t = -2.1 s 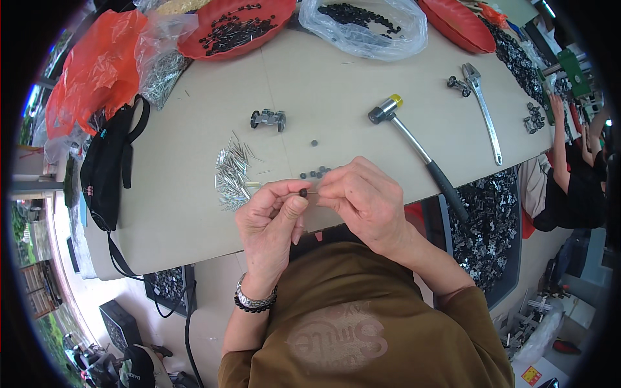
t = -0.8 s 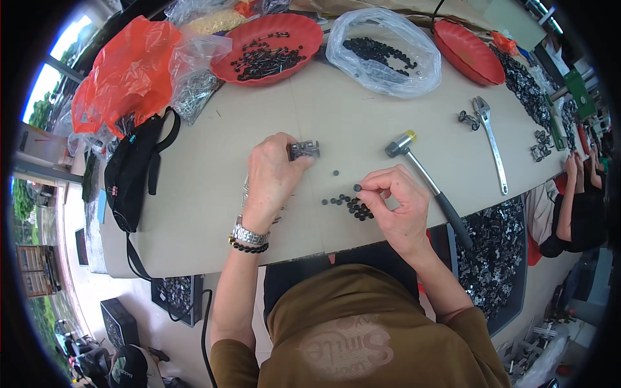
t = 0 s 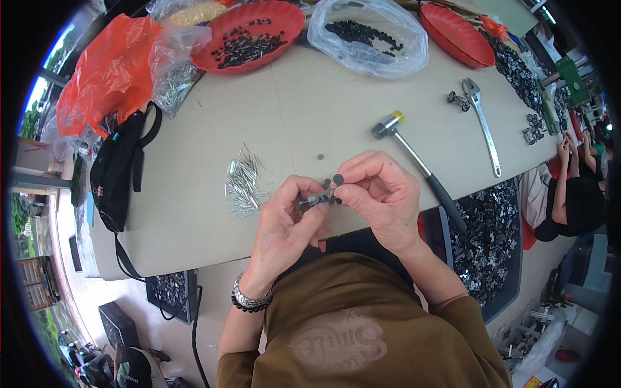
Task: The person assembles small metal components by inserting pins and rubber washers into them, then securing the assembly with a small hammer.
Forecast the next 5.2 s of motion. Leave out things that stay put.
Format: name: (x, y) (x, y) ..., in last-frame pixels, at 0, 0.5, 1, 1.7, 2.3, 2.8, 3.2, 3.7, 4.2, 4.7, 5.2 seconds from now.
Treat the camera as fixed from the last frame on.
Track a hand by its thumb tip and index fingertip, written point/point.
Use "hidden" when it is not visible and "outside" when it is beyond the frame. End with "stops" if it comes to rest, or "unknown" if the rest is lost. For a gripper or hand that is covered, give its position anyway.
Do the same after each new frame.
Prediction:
small metal toy car chassis with wheels: (314, 201) (313, 215) (319, 219) (314, 218) (291, 176) (270, 145) (267, 141) stops
metal axle pin with small black wheels: (338, 188) (325, 211) (328, 213) (323, 211) hidden hidden hidden hidden hidden hidden hidden
left hand: (325, 203)/(324, 192) (319, 216)/(323, 210) (328, 221)/(330, 216) (326, 222)/(327, 206) (300, 177)/(292, 173) (266, 130)/(253, 126) (265, 186)/(260, 181) (290, 176)/(292, 173) (294, 176)/(286, 178) (292, 194)/(283, 194) (295, 196)/(285, 196)
right hand: (339, 192)/(341, 179) (332, 211)/(336, 203) (335, 211)/(339, 205) (330, 206)/(335, 199) (272, 57)/(281, 52) (326, 102)/(334, 91) (355, 164)/(361, 158) (294, 198)/(292, 185) (342, 153)/(341, 152) (328, 154)/(330, 152) (330, 157)/(334, 152)

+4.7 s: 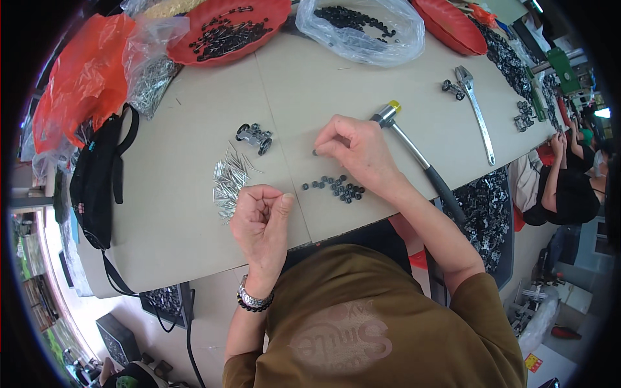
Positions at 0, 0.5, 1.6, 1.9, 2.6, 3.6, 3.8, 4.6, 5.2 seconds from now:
metal axle pin: (292, 197) (294, 199) hidden hidden (296, 196) (315, 203) (315, 204) (307, 202) (310, 198)
small black rubber washer: (315, 152) (315, 152) (315, 152) (315, 152) hidden (380, 165) (380, 167) (343, 182) (311, 195)
left hand: (286, 193)/(276, 195) (289, 196)/(278, 196) (303, 179)/(289, 160) (311, 160)/(304, 143) (285, 196)/(281, 193) (305, 203)/(302, 201) (306, 204)/(303, 204) (303, 209)/(304, 207) (307, 201)/(305, 198)
right hand: (321, 147)/(323, 146) (323, 151)/(327, 145) (328, 152)/(314, 135) (353, 153)/(348, 137) (317, 192)/(317, 183) (388, 166)/(385, 157) (388, 168)/(384, 159) (318, 207)/(314, 200) (409, 148)/(412, 120)

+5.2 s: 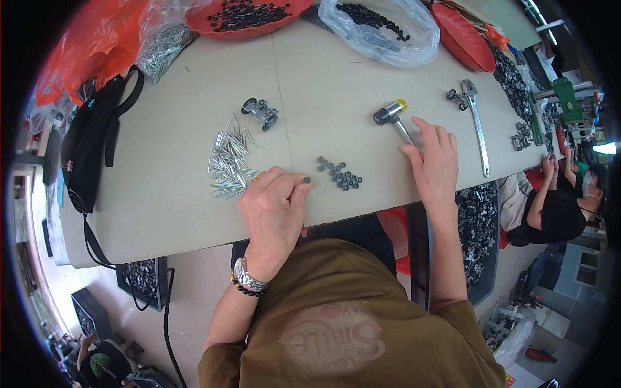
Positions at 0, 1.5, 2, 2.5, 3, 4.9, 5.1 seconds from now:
small metal toy car chassis with wheels: (260, 113) (260, 113) (260, 113) (276, 99) stops
left hand: (302, 185)/(301, 182) (269, 42)/(251, 39) (260, 121)/(258, 103) (264, 123)/(263, 97) (219, 190)/(213, 181) (254, 144)/(258, 131) (265, 140)/(266, 124)
right hand: (409, 147)/(415, 120) (411, 143)/(409, 118) (409, 140)/(408, 118) (399, 127)/(396, 103) (329, 50)/(328, 48) (328, 193)/(331, 146) (296, 156)/(291, 134)

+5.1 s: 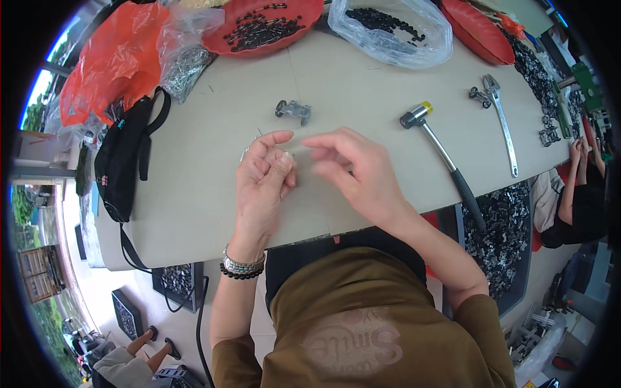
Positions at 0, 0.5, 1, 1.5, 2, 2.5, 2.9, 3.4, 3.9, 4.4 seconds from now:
metal axle pin: (289, 153) (309, 160) (328, 171) (334, 170) (333, 170) hidden hidden hidden hidden hidden
left hand: (290, 153)/(290, 137) (307, 157)/(313, 156) (330, 170)/(327, 170) (328, 167)/(326, 165) (328, 166)/(324, 165) (326, 170)/(333, 167) (317, 183)/(324, 178) (320, 190)/(322, 187) stops
right hand: (319, 167)/(313, 147) (316, 154)/(317, 151) (421, 142)/(416, 131) (441, 149)/(440, 138) (424, 159)/(422, 146) (362, 186)/(364, 180) (349, 183)/(350, 182) (347, 164)/(345, 159) (346, 160)/(350, 156) (347, 149)/(347, 144)

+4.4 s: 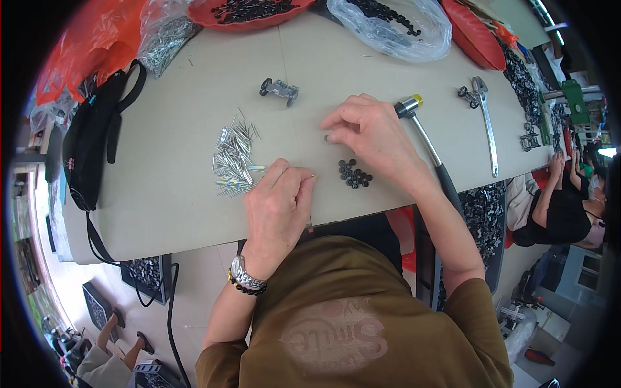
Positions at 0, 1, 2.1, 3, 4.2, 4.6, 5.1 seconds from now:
small metal toy car chassis with wheels: (279, 91) (279, 91) (279, 91) (279, 91) (279, 91) (275, 96) (294, 145)
small hammer with yellow tip: (435, 155) (435, 155) (421, 158) (388, 193) (433, 149) stops
metal axle pin: hidden (312, 174) (316, 167) (318, 164) (292, 119) (277, 77) (313, 154)
small black rubber washer: (327, 138) hidden (359, 150) stops
left hand: (307, 178)/(306, 178) (308, 182)/(305, 180) (310, 169)/(307, 167) (314, 168)/(304, 169) (286, 133)/(295, 129) (246, 87)/(280, 108) (260, 131)/(291, 155)
right hand: (332, 135)/(333, 130) (319, 179)/(320, 170) (407, 149)/(405, 120) (375, 190)/(348, 146) (313, 124)/(321, 120) (284, 82)/(292, 81) (323, 151)/(324, 141)

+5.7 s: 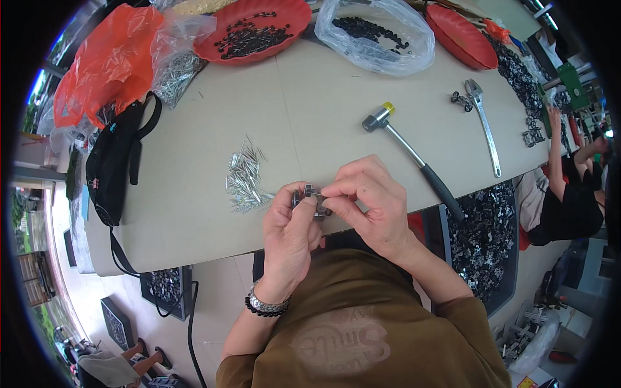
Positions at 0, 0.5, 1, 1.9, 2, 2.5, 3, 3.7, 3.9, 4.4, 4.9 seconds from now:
small metal toy car chassis with wheels: (310, 199) (311, 205) (308, 197) (301, 167) (300, 165) (295, 158) (288, 156) (315, 112) stops
metal axle pin: hidden hidden hidden hidden hidden hidden (264, 203) (271, 196) (297, 208) (313, 180) (314, 176)
small black rubber washer: (354, 166) (354, 166) (354, 166) (354, 166) (354, 166) (354, 166) (354, 166) (354, 166) (350, 166) (318, 178) (315, 178)
left hand: (308, 196)/(314, 188) (310, 202)/(313, 190) (304, 189)/(309, 181) (308, 158)/(292, 145) (301, 154)/(282, 138) (274, 195)/(274, 168) (262, 207)/(271, 185) (268, 198)/(276, 187) (278, 202)/(283, 196) (302, 180)/(302, 176) (310, 175)/(309, 170)
right hand: (327, 198)/(332, 189) (329, 200)/(335, 194) (325, 187)/(323, 175) (277, 30)/(279, 18) (289, 28)/(291, 16) (375, 164)/(373, 155) (301, 178)/(302, 168) (367, 168)/(366, 161) (354, 170)/(353, 162) (343, 166)/(335, 158) (410, 147)/(406, 138)

